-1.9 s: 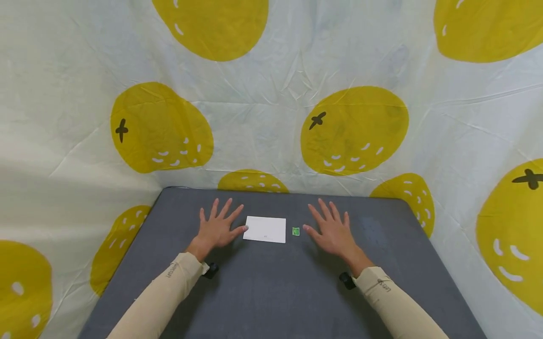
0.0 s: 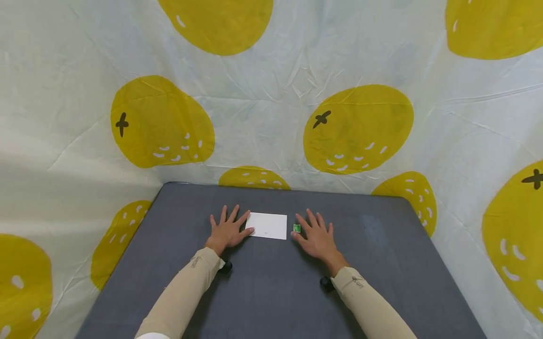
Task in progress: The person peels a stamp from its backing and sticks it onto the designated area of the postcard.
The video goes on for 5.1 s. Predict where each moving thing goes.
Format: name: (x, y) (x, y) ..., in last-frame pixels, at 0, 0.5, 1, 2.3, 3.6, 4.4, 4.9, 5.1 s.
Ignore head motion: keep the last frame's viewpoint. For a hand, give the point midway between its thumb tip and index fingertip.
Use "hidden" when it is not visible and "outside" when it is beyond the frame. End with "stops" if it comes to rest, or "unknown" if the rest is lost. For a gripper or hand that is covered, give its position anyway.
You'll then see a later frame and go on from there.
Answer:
small green postage stamp: (297, 228) (297, 228) (297, 228) (297, 225) (301, 216) (305, 211) (302, 211) (300, 213)
right hand: (300, 224) (301, 227) (299, 227) (301, 228) (310, 218) (313, 210) (309, 210) (308, 210)

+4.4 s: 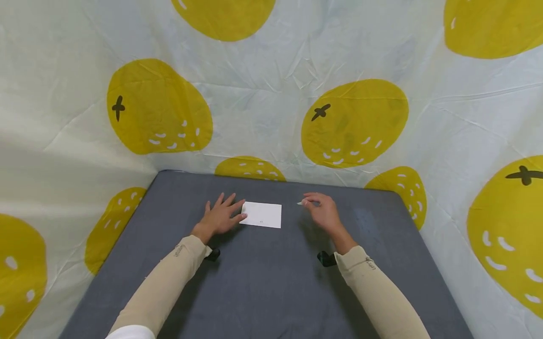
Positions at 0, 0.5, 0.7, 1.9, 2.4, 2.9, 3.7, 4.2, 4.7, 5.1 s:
small green postage stamp: (300, 203) (298, 204) (296, 205) (283, 214) (282, 214) (278, 208) (279, 204) (280, 208) stops
right hand: (309, 203) (305, 202) (304, 203) (289, 210) (286, 213) (284, 207) (283, 210) (285, 208) (282, 208) (282, 212)

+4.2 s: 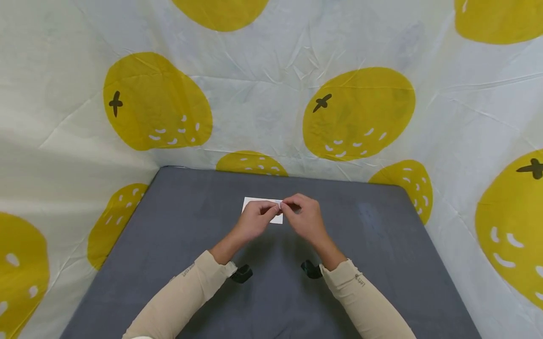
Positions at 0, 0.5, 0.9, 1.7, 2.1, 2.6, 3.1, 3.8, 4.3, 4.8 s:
small white stamp backing paper: hidden hidden hidden hidden hidden hidden hidden (282, 212) (287, 214) (304, 223)
left hand: (288, 209) (285, 208) (284, 211) (283, 215) (283, 215) (283, 214) (281, 216) (283, 217) (284, 219) (278, 217)
right hand: (286, 206) (283, 206) (283, 210) (282, 213) (281, 213) (280, 214) (281, 215) (289, 214) (295, 218) (314, 228)

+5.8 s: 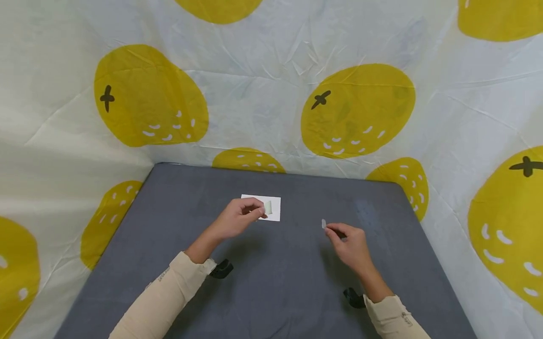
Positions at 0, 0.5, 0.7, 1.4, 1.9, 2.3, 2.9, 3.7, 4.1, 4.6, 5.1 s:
small green postage stamp: (268, 207) (272, 208) (275, 213) (288, 220) (287, 220) (292, 218) (292, 212) (293, 210) (293, 209) (288, 208) (286, 205)
small white stamp backing paper: (323, 224) (327, 245) hidden hidden hidden hidden hidden hidden hidden hidden hidden
left hand: (270, 214) (274, 216) (279, 218) (291, 226) (292, 224) (287, 225) (261, 216) (248, 207) stops
right hand: (331, 231) (322, 229) (309, 229) (295, 227) (297, 225) (299, 219) (299, 213) (300, 211) (298, 211) (293, 210) (290, 207)

